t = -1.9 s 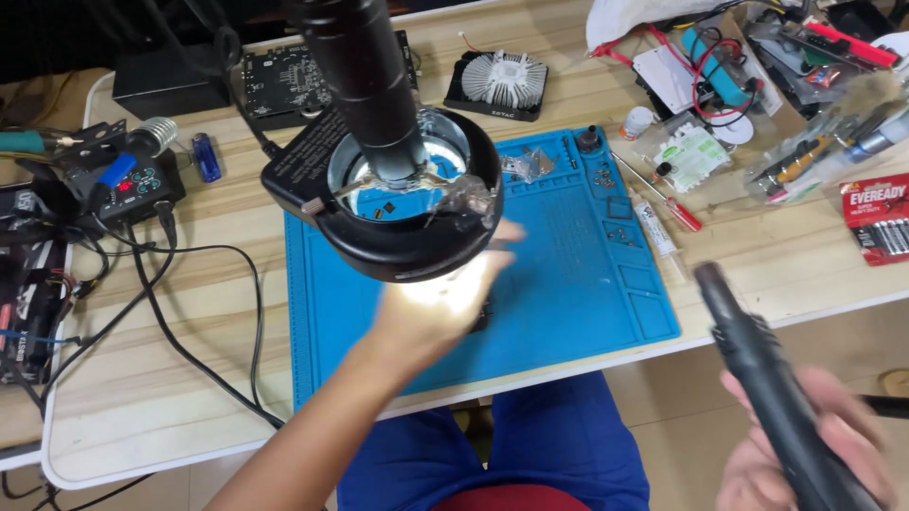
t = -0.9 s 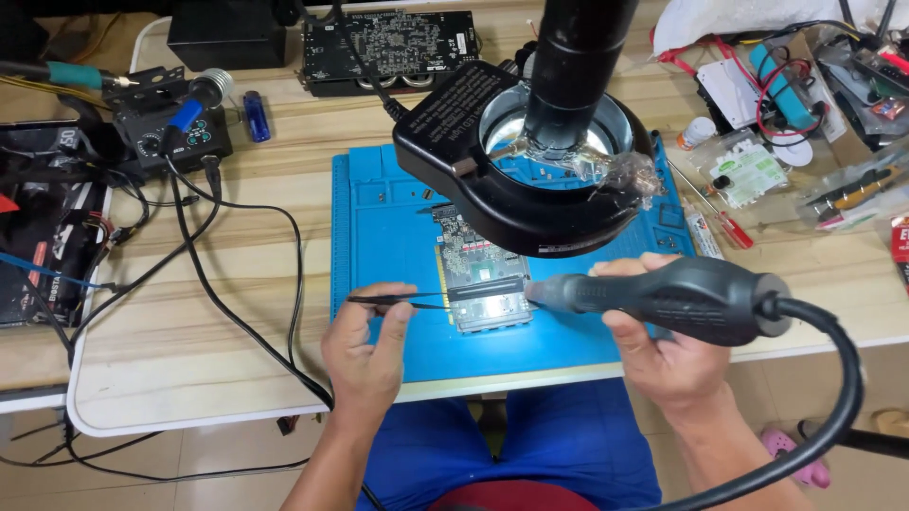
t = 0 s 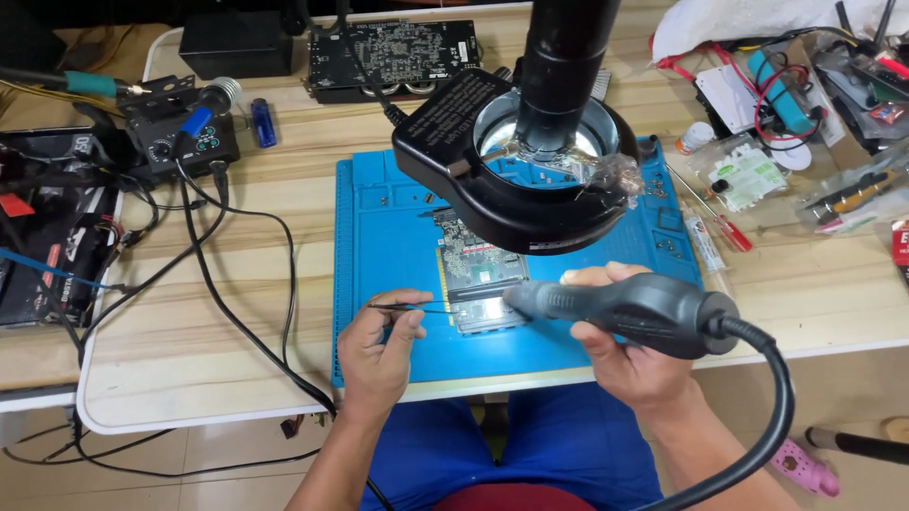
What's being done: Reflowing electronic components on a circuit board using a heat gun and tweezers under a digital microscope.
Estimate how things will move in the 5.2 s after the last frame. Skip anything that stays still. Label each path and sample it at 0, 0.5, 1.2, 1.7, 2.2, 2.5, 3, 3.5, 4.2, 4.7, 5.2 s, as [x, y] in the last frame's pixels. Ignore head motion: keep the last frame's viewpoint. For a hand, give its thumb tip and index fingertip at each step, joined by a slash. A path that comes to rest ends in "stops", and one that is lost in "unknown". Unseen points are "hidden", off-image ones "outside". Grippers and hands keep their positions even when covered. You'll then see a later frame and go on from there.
black hot air gun: [622, 308] [632, 298] [632, 299] [645, 299] [634, 313] [640, 311] [615, 305] [606, 306] [638, 302] [612, 312] [634, 304]
black tweezers: [412, 308] [413, 306] [408, 302] [401, 298] [417, 305] [421, 308] [419, 307] [417, 309] [418, 311] [416, 311] [386, 301]
left hand: [413, 308]/[421, 297] [413, 309]/[420, 296] [412, 306]/[418, 294] [401, 300]/[404, 287] [416, 306]/[420, 294] [424, 311]/[426, 296] [423, 312]/[425, 295] [423, 312]/[423, 296] [420, 314]/[422, 298] [421, 314]/[421, 298] [388, 305]/[394, 293]
right hand: [593, 326]/[624, 268] [565, 330]/[595, 266] [590, 326]/[584, 289] [597, 319]/[625, 256] [597, 328]/[623, 266] [607, 326]/[632, 264] [573, 326]/[600, 263] [559, 330]/[590, 262] [585, 322]/[627, 256] [572, 331]/[608, 262] [584, 324]/[619, 262]

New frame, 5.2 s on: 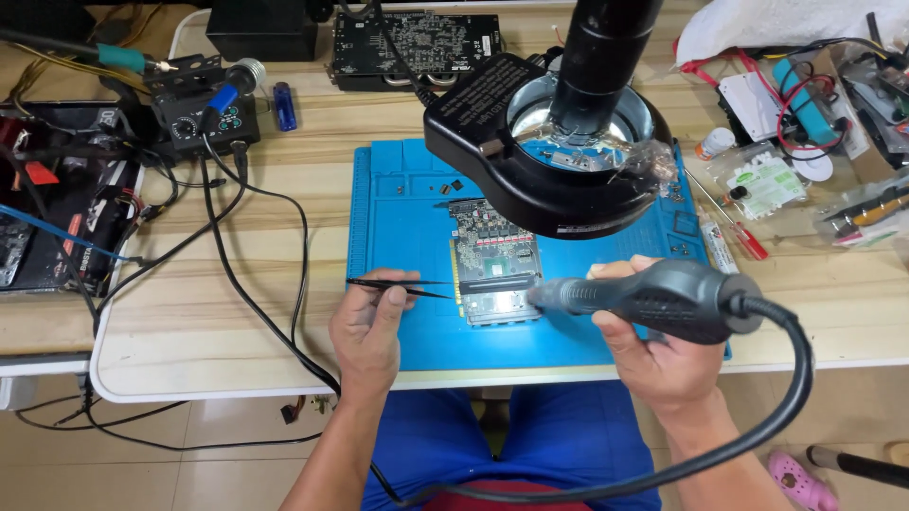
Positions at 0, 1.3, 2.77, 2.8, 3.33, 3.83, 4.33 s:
black hot air gun: [646, 298] [640, 300] [633, 305] [637, 307] [636, 308] [626, 308] [633, 313]
right hand: [595, 317]/[633, 256] [598, 318]/[639, 264] [579, 321]/[618, 267] [580, 322]/[621, 268] [578, 323]/[607, 274] [580, 321]/[623, 264] [589, 330]/[631, 268]

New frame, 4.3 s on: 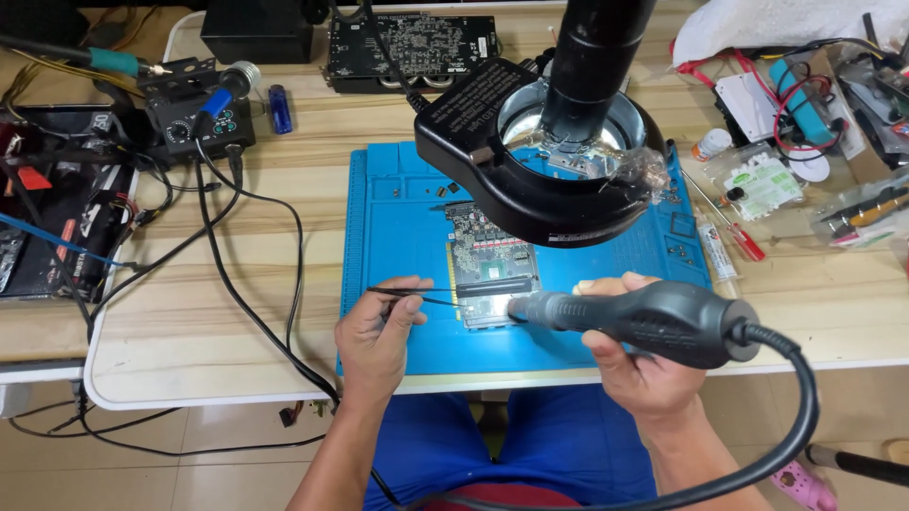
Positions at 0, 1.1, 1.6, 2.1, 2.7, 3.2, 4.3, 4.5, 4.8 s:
black hot air gun: [633, 317] [634, 323] [645, 324] [640, 326] [640, 321] [637, 316] [659, 311] [635, 311] [637, 306]
black tweezers: [412, 294] hidden hidden hidden [404, 339] [399, 333] stops
right hand: [590, 333]/[632, 272] [589, 341]/[626, 280] [592, 338]/[631, 279] [590, 348]/[629, 286] [598, 342]/[617, 293] [597, 338]/[616, 294] [612, 332]/[628, 291] [594, 336]/[624, 281] [592, 331]/[622, 277]

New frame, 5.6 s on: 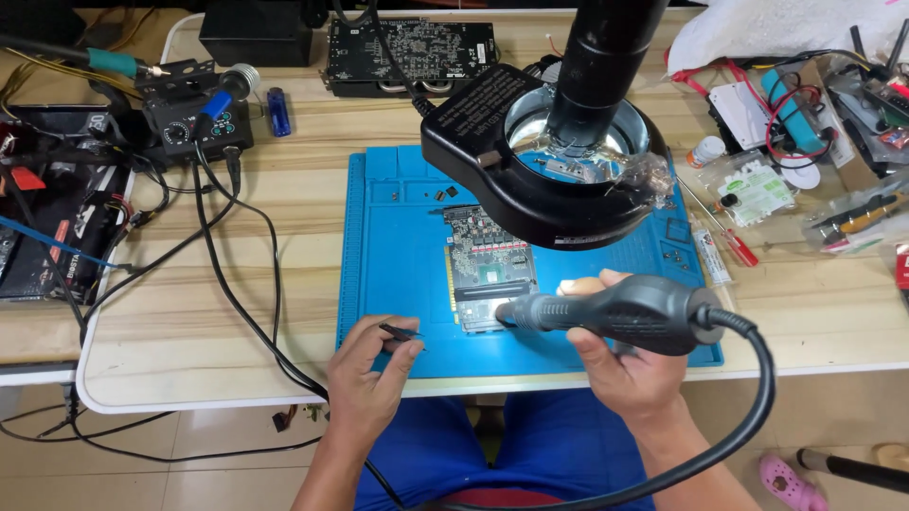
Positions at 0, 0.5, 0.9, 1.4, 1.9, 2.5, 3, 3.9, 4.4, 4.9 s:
black hot air gun: [614, 314] [608, 315] [622, 315] [618, 320] [612, 319] [635, 314] stops
right hand: [578, 335]/[609, 277] [573, 336]/[597, 285] [588, 334]/[602, 292] [582, 340]/[613, 285] [577, 339]/[591, 297] [589, 338]/[625, 279] stops

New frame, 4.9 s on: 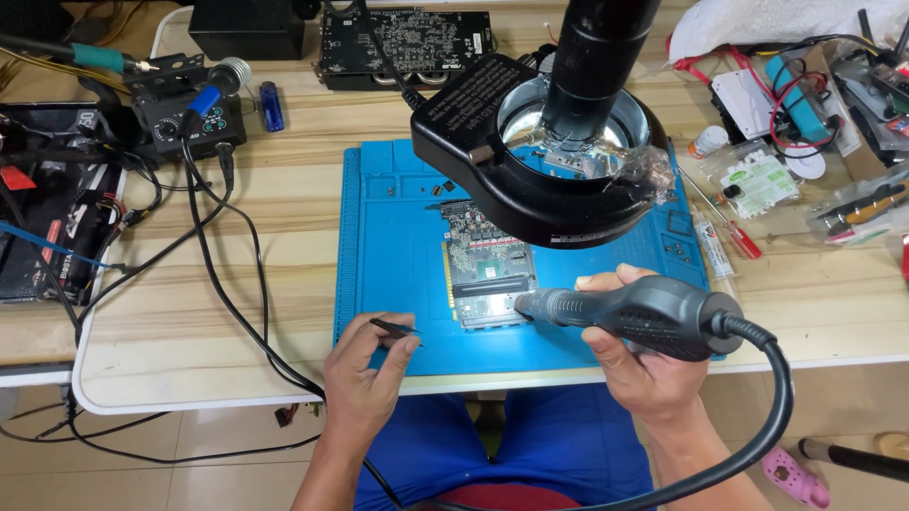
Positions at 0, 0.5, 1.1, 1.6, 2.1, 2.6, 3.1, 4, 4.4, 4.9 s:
black hot air gun: [631, 314] [627, 313] [619, 315] [615, 313] [623, 308] [636, 311] [618, 313] [620, 316] [611, 315] [621, 320]
right hand: [590, 335]/[627, 275] [587, 337]/[622, 275] [583, 339]/[608, 284] [576, 336]/[595, 285] [585, 331]/[608, 273] [590, 334]/[606, 280] [583, 338]/[617, 273] [582, 339]/[591, 297] stops

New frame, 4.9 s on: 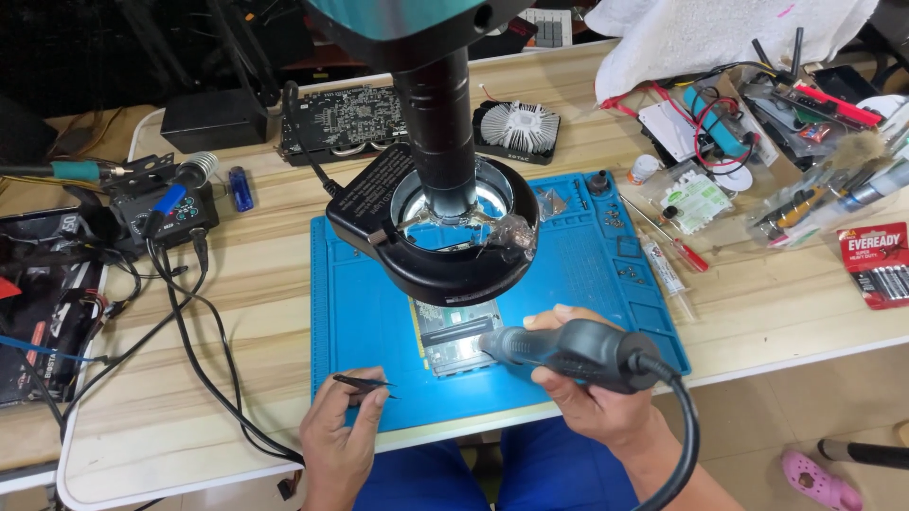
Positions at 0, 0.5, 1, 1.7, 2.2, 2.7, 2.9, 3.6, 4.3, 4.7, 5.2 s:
black hot air gun: [572, 352] [595, 335] [565, 346] [572, 343] [580, 340] [577, 342] [574, 342] [578, 354] [573, 344] [564, 349] [572, 343]
right hand: [538, 379]/[538, 333] [555, 363]/[570, 315] [537, 374]/[542, 331] [539, 370]/[552, 318] [546, 368]/[573, 306] [541, 370]/[566, 307] [544, 369]/[570, 305] [546, 379]/[562, 322] [540, 372]/[548, 327] [535, 376]/[540, 332] [543, 372]/[563, 308]

